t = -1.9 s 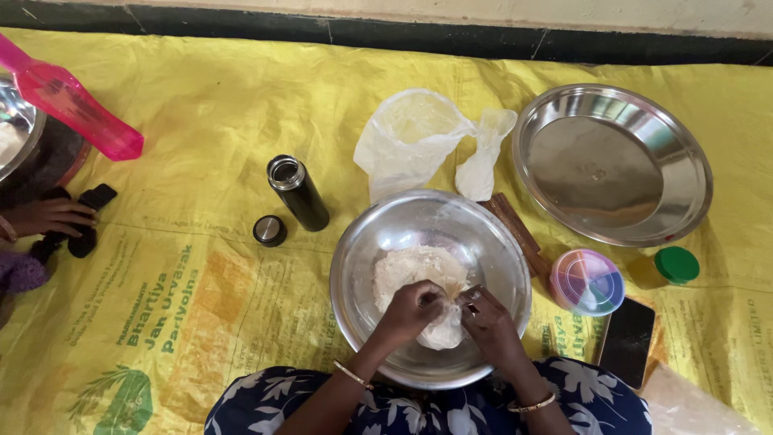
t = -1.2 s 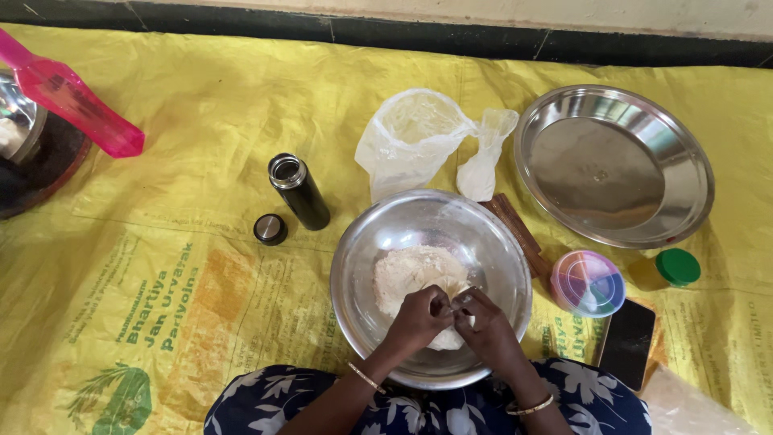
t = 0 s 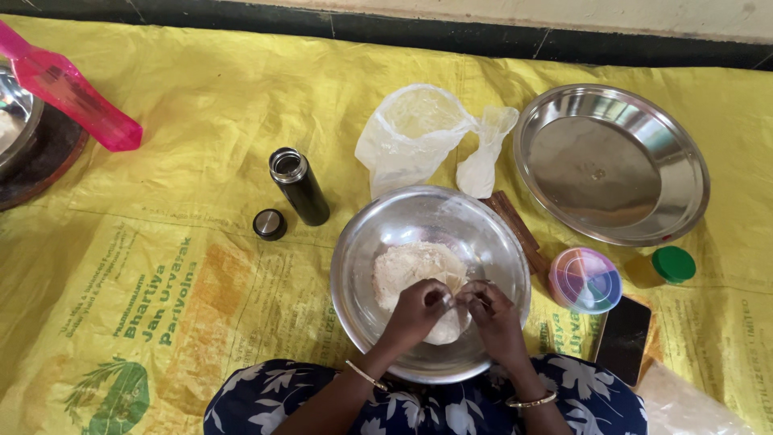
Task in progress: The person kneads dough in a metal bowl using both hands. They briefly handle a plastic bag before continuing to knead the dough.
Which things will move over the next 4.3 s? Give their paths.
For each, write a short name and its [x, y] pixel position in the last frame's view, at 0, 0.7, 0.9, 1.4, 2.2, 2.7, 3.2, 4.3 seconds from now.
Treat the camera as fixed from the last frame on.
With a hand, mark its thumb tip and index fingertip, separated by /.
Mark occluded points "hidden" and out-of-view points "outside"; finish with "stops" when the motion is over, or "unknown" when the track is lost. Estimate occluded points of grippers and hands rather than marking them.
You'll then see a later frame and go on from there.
right hand: [468, 298]/[462, 289] [445, 313]/[448, 301] [450, 306]/[451, 300] [461, 304]/[453, 295] [461, 303]/[461, 294] [483, 290]/[480, 285] [461, 304]/[462, 291] [465, 294]/[456, 280]

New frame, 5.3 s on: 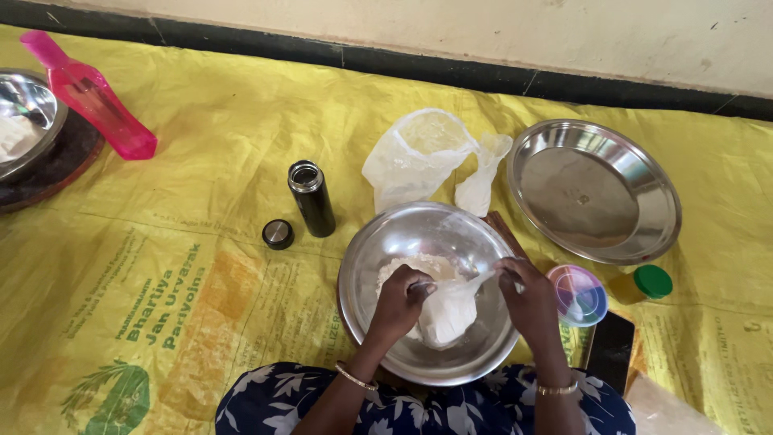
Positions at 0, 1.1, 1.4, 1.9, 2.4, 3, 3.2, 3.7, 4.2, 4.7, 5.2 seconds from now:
small plastic bag of flour: [448, 312] [456, 321] [454, 323] [454, 320] [454, 308] [466, 304] [475, 269] [420, 257] [412, 271] [434, 268] [421, 268]
left hand: [432, 286]/[431, 283] [450, 311]/[456, 308] [461, 315]/[454, 303] [449, 292]/[450, 291] [426, 264]/[430, 268] [405, 261]/[408, 254] [394, 257]/[411, 254] [390, 263]/[402, 243] [413, 269]/[395, 233] [442, 276]/[436, 232] [423, 263]/[415, 225]
right hand: [501, 273]/[497, 261] [477, 298]/[478, 291] [488, 313]/[476, 303] [494, 311]/[487, 301] [510, 328]/[507, 316] [496, 292]/[489, 273] [505, 254]/[493, 228] [474, 244]/[468, 237] [486, 297]/[480, 289] [506, 303]/[499, 290] [464, 302]/[473, 272]

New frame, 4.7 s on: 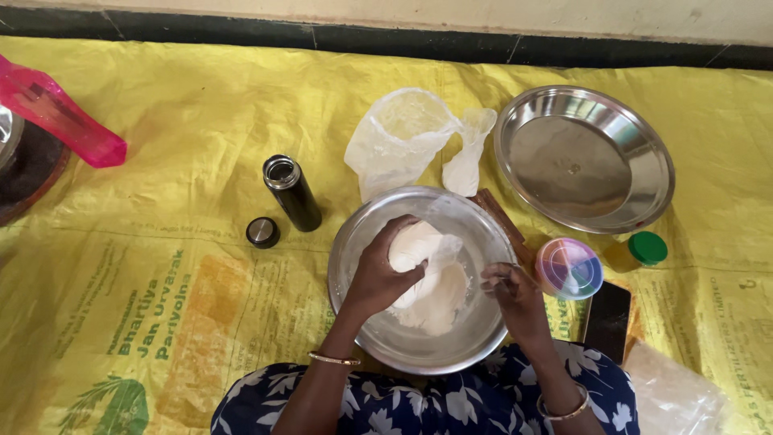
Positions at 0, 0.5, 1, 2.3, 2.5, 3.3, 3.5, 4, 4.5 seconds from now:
small plastic bag of flour: [418, 256] [404, 257] [379, 248] [459, 270] [447, 281] [432, 284] [452, 274] [468, 276] [463, 270]
left hand: [426, 264]/[416, 218] [406, 252]/[395, 213] [338, 233]/[353, 227] [407, 261]/[415, 264] [417, 271]/[423, 254] [411, 283]/[399, 272] [417, 267]/[411, 271] [444, 267]/[414, 250] [431, 256]/[422, 265]
right hand: [495, 282]/[488, 270] [453, 285]/[461, 254] [425, 241]/[425, 237] [468, 246]/[462, 238] [444, 260]/[450, 264] [448, 272]/[437, 266] [476, 261]/[473, 252] [514, 274]/[501, 257] [492, 278]/[494, 242]

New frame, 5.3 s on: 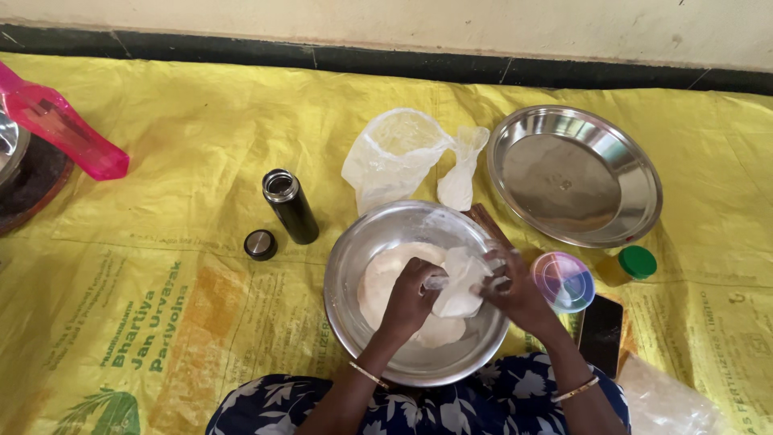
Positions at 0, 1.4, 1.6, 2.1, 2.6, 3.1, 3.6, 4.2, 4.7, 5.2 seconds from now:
small plastic bag of flour: [460, 283] [462, 255] [463, 248] [462, 252] [437, 269] [464, 249] [466, 256] [477, 117] [440, 161] hidden
left hand: [441, 288]/[445, 273] [452, 279]/[433, 248] [412, 256]/[420, 255] [367, 253]/[393, 250] [424, 262]/[420, 248] [426, 269]/[429, 255] [414, 262]/[416, 271] [419, 271]/[420, 261] [415, 262]/[417, 252] [414, 261]/[417, 252]
right hand: [474, 288]/[491, 254] [490, 239]/[480, 224] [500, 245]/[490, 226] [490, 237]/[479, 222] [477, 251]/[462, 234] [495, 222]/[488, 215] [493, 239]/[489, 230] [503, 83]/[496, 81] [455, 144]/[452, 129] [396, 167]/[394, 92]

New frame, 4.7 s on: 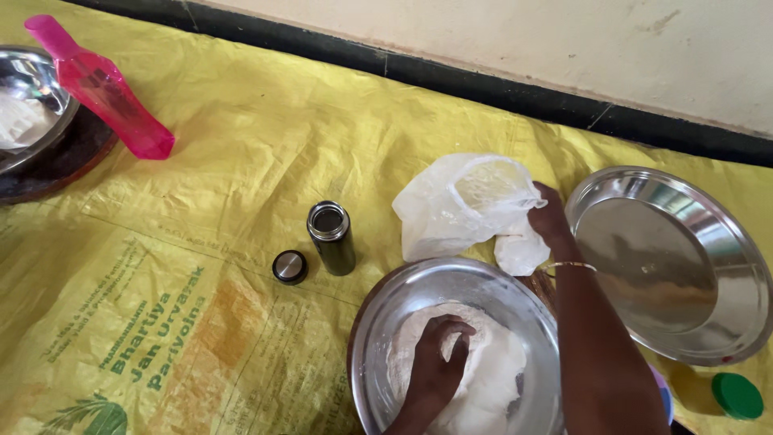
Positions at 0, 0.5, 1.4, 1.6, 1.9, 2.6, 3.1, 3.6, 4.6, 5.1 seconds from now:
small plastic bag of flour: [505, 208] hidden hidden [565, 282] stops
large translucent plastic bag: [457, 203] [457, 203] [487, 237] [517, 261] [488, 300] [485, 346] [490, 357] [496, 356] [501, 366] [507, 346]
left hand: [465, 342]/[469, 331] [465, 343]/[470, 333] [387, 316]/[437, 296] [397, 329]/[405, 297] [407, 333]/[380, 285] [508, 401]/[491, 344] [489, 374]/[519, 339] [496, 368]/[486, 344] [509, 431]/[515, 417] [479, 363]/[470, 338]
right hand: [529, 194]/[529, 176] [466, 225]/[485, 138] [641, 215]/[649, 164] [699, 286]/[700, 265] [591, 362]/[589, 347] [545, 396]/[582, 363] [585, 377]/[587, 363] [612, 399]/[614, 392] outside/[545, 421] [622, 418]/[610, 396]

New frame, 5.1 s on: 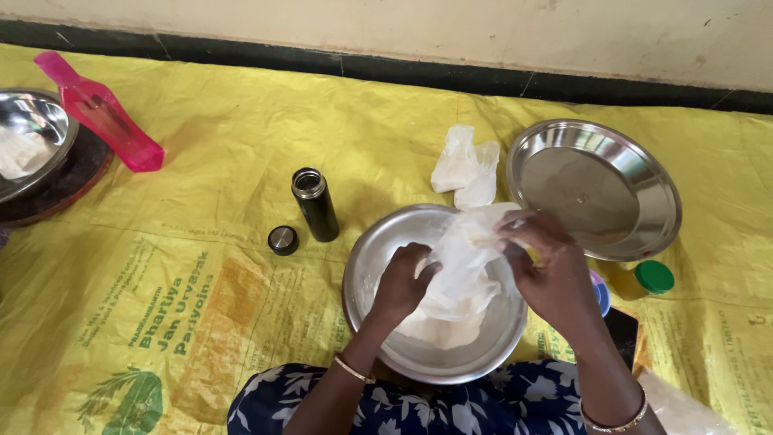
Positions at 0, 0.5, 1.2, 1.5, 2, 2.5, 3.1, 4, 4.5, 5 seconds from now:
large translucent plastic bag: [464, 262] [464, 251] [447, 256] [448, 256] [451, 259] [450, 255] [456, 242] [509, 228] [529, 245] [544, 252]
left hand: [438, 268]/[429, 251] [465, 293]/[440, 231] [421, 250]/[414, 239] [431, 272]/[402, 222] [431, 266]/[430, 239] [414, 274]/[420, 241] [424, 270]/[406, 240] [399, 254]/[407, 249] [421, 264]/[430, 276] [411, 258]/[411, 250]
right hand: [515, 246]/[504, 231] [481, 249]/[482, 235] [482, 227]/[487, 213] [475, 237]/[485, 226] [482, 241]/[490, 217] [487, 263]/[510, 224] [469, 285]/[478, 269] [502, 272]/[507, 257] [521, 266]/[516, 251] [529, 269]/[513, 254]

